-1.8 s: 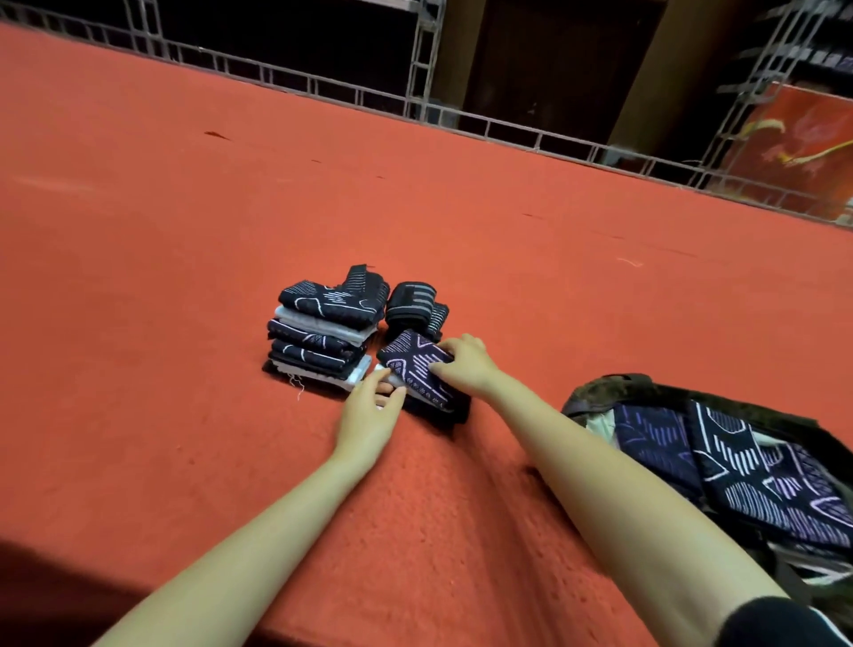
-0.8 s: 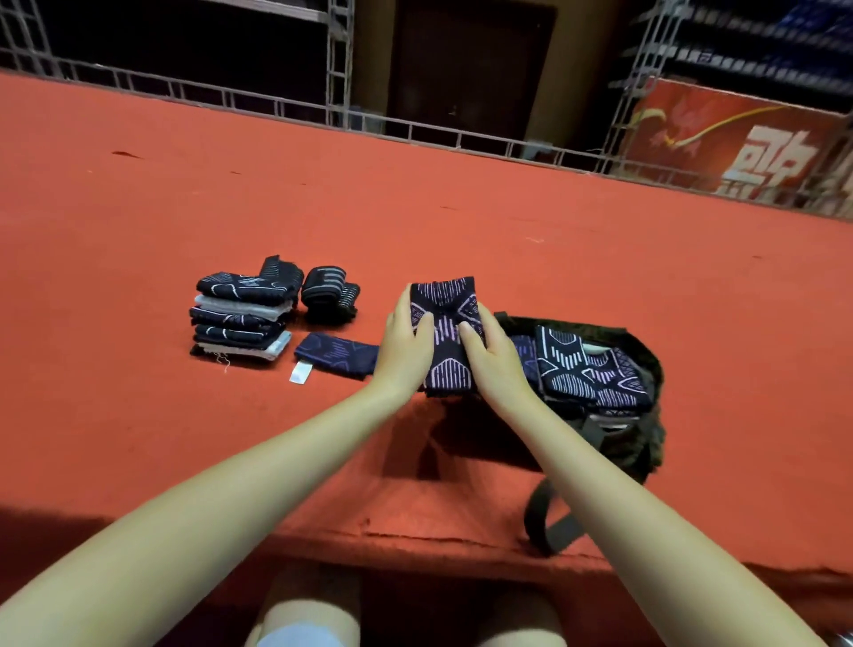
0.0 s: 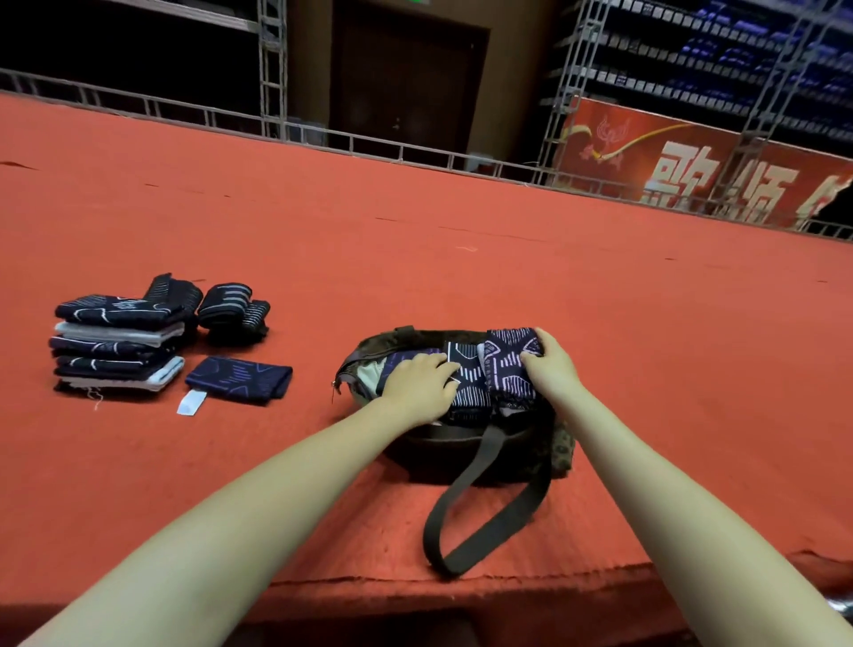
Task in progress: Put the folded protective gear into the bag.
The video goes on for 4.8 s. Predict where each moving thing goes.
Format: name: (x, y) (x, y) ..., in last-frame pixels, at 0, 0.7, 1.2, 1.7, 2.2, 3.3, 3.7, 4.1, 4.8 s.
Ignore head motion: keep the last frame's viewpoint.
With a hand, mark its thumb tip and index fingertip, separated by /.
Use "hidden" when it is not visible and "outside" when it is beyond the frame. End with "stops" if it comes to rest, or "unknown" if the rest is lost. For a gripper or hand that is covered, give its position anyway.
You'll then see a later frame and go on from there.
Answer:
navy folded sleeve with tag: (240, 379) (240, 379) (240, 379) (240, 379) (240, 379) (225, 378) (265, 392) (325, 396) (261, 432)
black folded sleeve with white pattern: (117, 310) (117, 310) (117, 310) (117, 310) (117, 310) (126, 321) (161, 332) (257, 446) (253, 501)
olive camouflage bag: (456, 407) (456, 407) (461, 400) (460, 401) (474, 404) stops
left hand: (455, 377)/(455, 358) (512, 366)/(509, 331) (521, 382)/(522, 360) (525, 379)/(525, 363) (335, 338)/(351, 324) (131, 324)/(151, 299) (166, 318)/(176, 278) (247, 426)/(243, 392) (251, 429)/(242, 394)
right hand: (528, 354)/(534, 328) (540, 357)/(538, 366) (565, 344)/(561, 361) (566, 345)/(554, 346) (430, 334)/(420, 325) (242, 380)/(246, 376) (274, 392)/(278, 365) (339, 397)/(343, 369) (270, 446)/(287, 399)

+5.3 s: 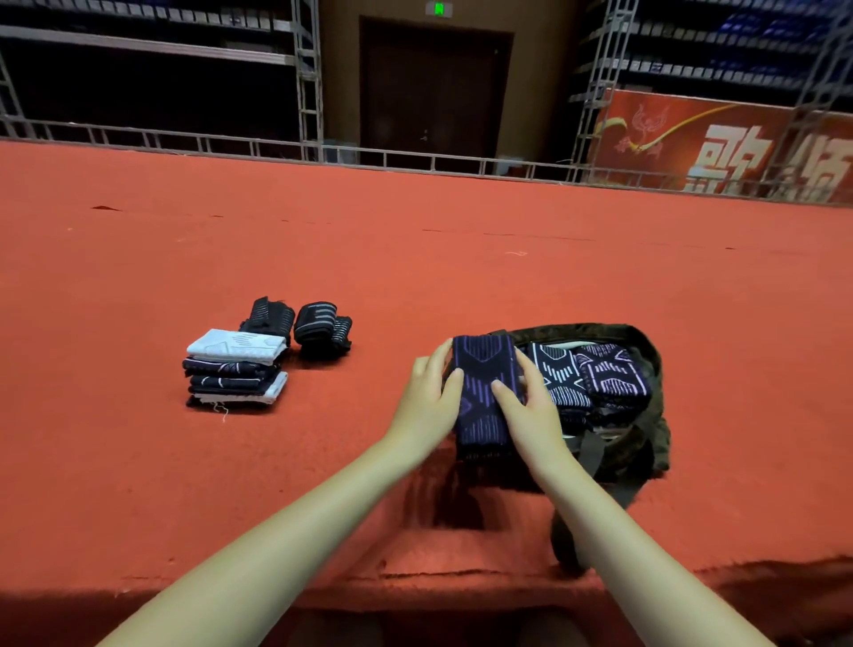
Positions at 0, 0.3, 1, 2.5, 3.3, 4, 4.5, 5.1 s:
navy folded sleeve with tag: (484, 390) (540, 329) (507, 352) (501, 365) (514, 360) (520, 364) stops
black folded sleeve with white pattern: (485, 454) (527, 376) (510, 392) hidden hidden hidden hidden hidden
white-topped folded sleeve bundle: (236, 347) (236, 347) (236, 347) (236, 347) (236, 347) (250, 348) (241, 351) (241, 369)
left hand: (455, 369)/(451, 338) (476, 353)/(471, 331) (472, 314)/(484, 316) (483, 312)/(488, 307) (477, 328)/(485, 336) (257, 322)/(263, 313) (229, 354)/(216, 334) (221, 359)/(216, 337)
right hand: (493, 381)/(505, 348) (546, 326)/(568, 301) (517, 352)/(528, 325) (510, 350)/(510, 342) (523, 363)/(520, 356) (342, 329)/(336, 322) (259, 339)/(267, 340) (236, 363)/(239, 333)

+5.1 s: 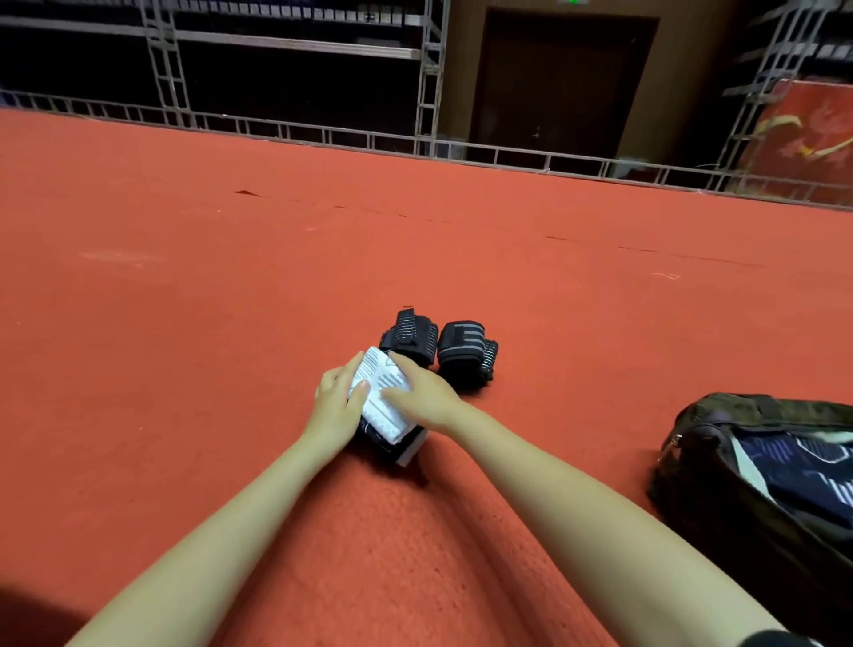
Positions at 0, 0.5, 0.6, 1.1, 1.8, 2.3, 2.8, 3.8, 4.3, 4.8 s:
white-topped folded sleeve bundle: (382, 394) (532, 365) (587, 380) outside (843, 475) (850, 483) outside stops
black and white folded sleeve pair: (395, 448) (395, 448) (395, 448) (395, 448) (395, 448) (395, 448) (389, 419) (449, 432) (509, 457) (804, 463)
black folded sleeve with white pattern: hidden hidden hidden hidden hidden hidden hidden (385, 415) (392, 423) (570, 469)
left hand: (368, 382)/(361, 353) (512, 341)/(470, 306) (576, 365)/(526, 315) outside/(841, 365) (788, 457)/(772, 414) (794, 448)/(811, 412) (441, 404)/(435, 377) (368, 402)/(364, 378) (391, 416)/(414, 389) (557, 429)/(565, 382)
right hand: (384, 391)/(386, 353) (552, 361)/(550, 328) (606, 368)/(605, 335) outside outside outside (580, 422)/(569, 398) (453, 431)/(457, 407) (511, 454)/(516, 424) (764, 434)/(784, 375)

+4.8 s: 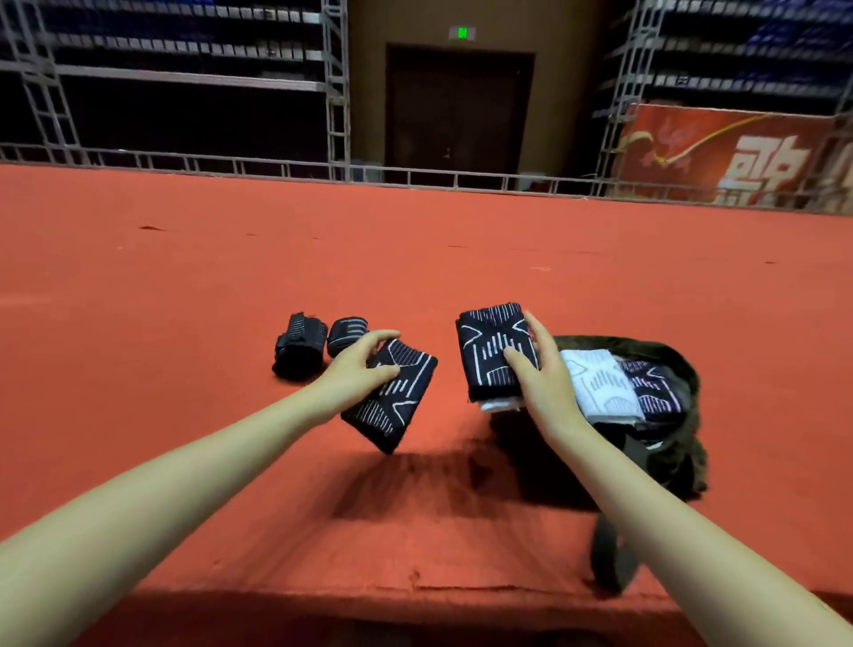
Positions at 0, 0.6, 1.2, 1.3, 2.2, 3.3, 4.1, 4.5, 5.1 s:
black and white folded sleeve pair: (496, 354) (666, 367) (670, 381) (671, 379) (662, 383) stops
black folded sleeve with white pattern: (392, 394) (602, 365) (608, 359) (608, 359) (608, 359) (581, 376) (595, 374) stops
black wrap with gray stripes: (348, 334) (348, 334) (348, 334) (348, 334) (348, 334) (348, 334) (348, 334) (349, 339) (489, 286)
black wrap with dashed lines: (303, 335) (303, 335) (303, 335) (303, 335) (303, 335) (303, 335) (303, 335) (318, 342) (425, 301)
olive camouflage bag: (600, 420) (600, 420) (586, 419) (589, 419) (609, 423) (581, 421) (605, 428) stops
left hand: (400, 377)/(404, 343) (575, 348)/(552, 318) (668, 382)/(668, 358) (667, 384)/(671, 361) (563, 319)/(561, 306) (503, 318)/(504, 320) (286, 324)/(281, 319) (319, 335)/(305, 313) (422, 287)/(412, 254)
right hand: (508, 351)/(519, 313) (677, 363)/(684, 336) (691, 383)/(686, 392) (698, 381)/(711, 398) (660, 343)/(665, 322) (578, 353)/(576, 341) (367, 328)/(377, 328) (348, 338)/(362, 330) (498, 286)/(516, 262)

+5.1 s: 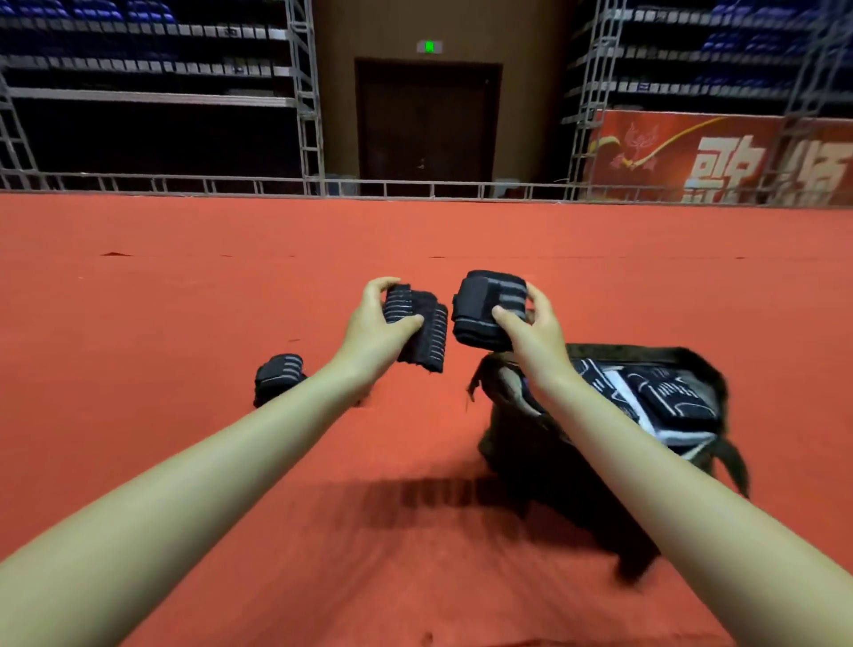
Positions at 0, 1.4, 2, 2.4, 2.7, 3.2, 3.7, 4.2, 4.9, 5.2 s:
black wrap with gray stripes: (488, 310) (554, 388) (539, 383) (551, 381) stops
black wrap with dashed lines: (417, 327) (357, 374) (357, 374) (357, 374) (357, 374) (348, 372) (369, 343) (551, 328) (668, 375) (658, 383)
black wrap with gray stripes: (280, 372) (280, 372) (280, 372) (280, 372) (280, 372) (286, 376) (302, 384) (435, 340) (614, 389) (613, 391)
left hand: (416, 316)/(403, 280) (511, 343)/(529, 346) (508, 334)/(519, 339) (427, 334)/(433, 334) (319, 364)/(329, 361) (269, 365)/(252, 367) (311, 387)/(289, 368) (446, 325)/(430, 302) (608, 371)/(623, 350) (608, 369)/(618, 359)
right hand: (498, 308)/(514, 281) (567, 391)/(560, 358) (541, 373)/(540, 370) (554, 341)/(551, 324) (403, 356)/(397, 339) (348, 370)/(363, 374) (369, 338)/(370, 336) (558, 315)/(571, 303) (690, 362)/(665, 351) (674, 369)/(663, 353)

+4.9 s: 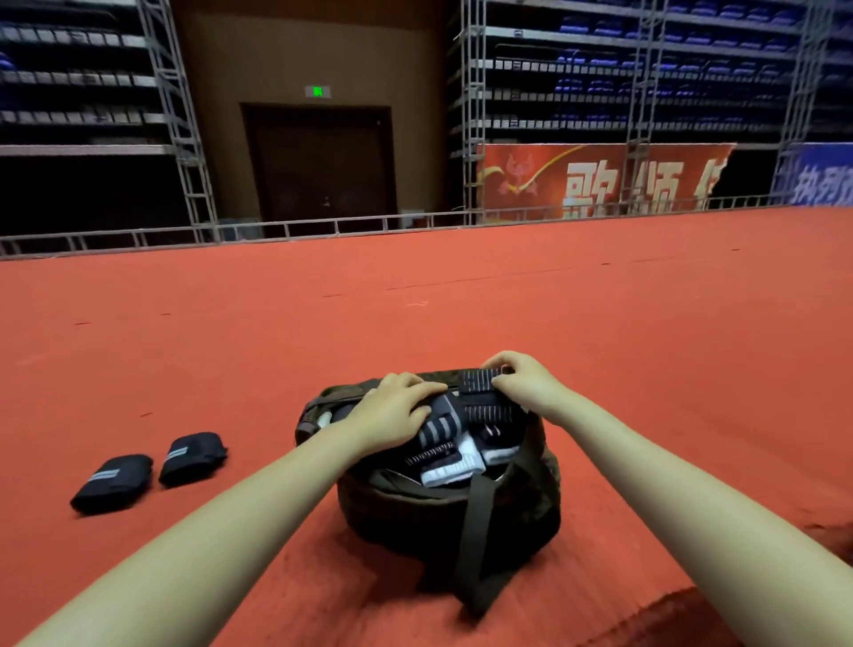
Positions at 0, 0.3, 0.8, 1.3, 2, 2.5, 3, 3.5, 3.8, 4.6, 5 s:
black wrap with double stripe: (113, 483) (113, 483) (113, 483) (97, 483) (129, 465) (225, 398) (419, 381) hidden hidden (440, 401) hidden
black wrap with double stripe: (193, 458) (193, 458) (193, 458) (193, 458) (195, 439) (320, 380) (497, 396) (501, 404) (511, 408) hidden hidden
left hand: (427, 402)/(443, 379) (428, 400)/(441, 388) (282, 377)/(303, 346) (76, 503)/(67, 489) (120, 466)/(112, 452) (208, 395)/(201, 352) (407, 375)/(411, 346) (473, 378)/(487, 356) (491, 405)/(498, 387) (388, 354)/(395, 340) (372, 390)/(370, 386)
right hand: (501, 381)/(481, 373) (496, 387)/(488, 373) (390, 353)/(378, 333) (191, 452)/(206, 444) (197, 436)/(211, 411) (325, 374)/(335, 341) (504, 377)/(491, 362) (508, 371)/(513, 359) (530, 386)/(527, 406) (443, 420)/(439, 381) (452, 405)/(447, 367)

